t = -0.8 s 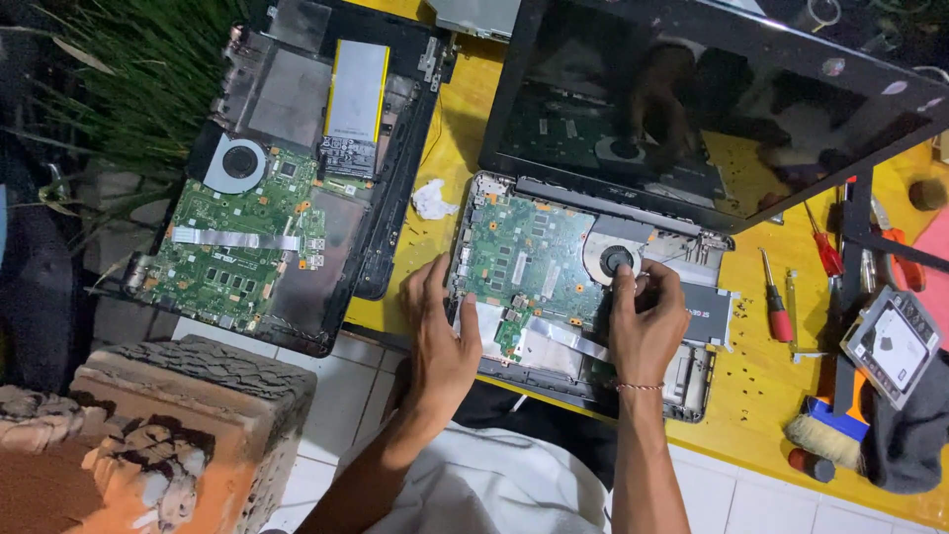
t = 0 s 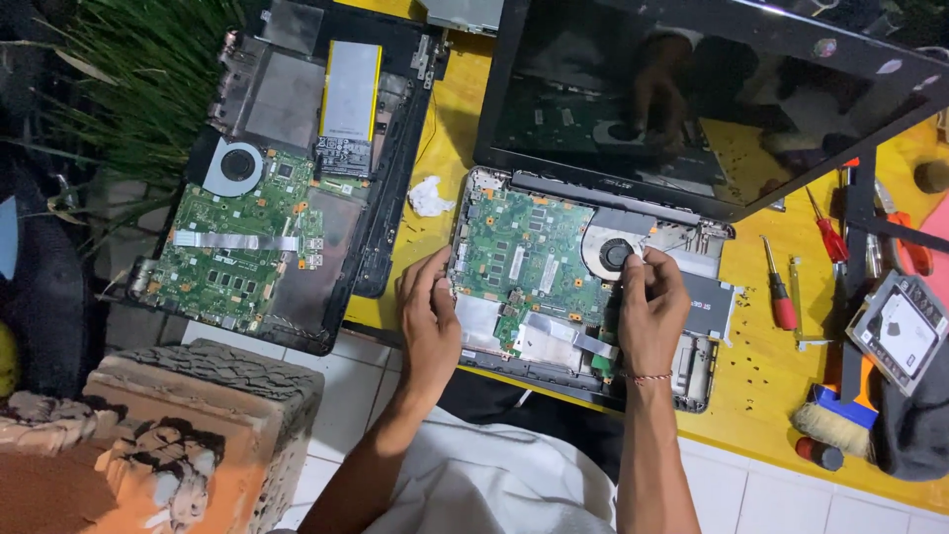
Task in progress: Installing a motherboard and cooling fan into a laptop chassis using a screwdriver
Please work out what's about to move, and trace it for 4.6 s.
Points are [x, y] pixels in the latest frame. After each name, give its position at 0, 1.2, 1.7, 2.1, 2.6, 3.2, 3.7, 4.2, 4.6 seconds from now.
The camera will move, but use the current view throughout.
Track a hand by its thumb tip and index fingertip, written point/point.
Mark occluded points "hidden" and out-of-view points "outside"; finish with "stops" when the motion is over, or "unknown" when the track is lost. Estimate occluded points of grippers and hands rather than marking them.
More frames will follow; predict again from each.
left hand: [437, 283]/[449, 250] [440, 285]/[450, 248] [441, 285]/[449, 247] [446, 284]/[451, 248] [451, 283]/[454, 249] [453, 283]/[461, 247] [454, 283]/[464, 246] [444, 248]/[456, 230] [438, 247]/[457, 224]

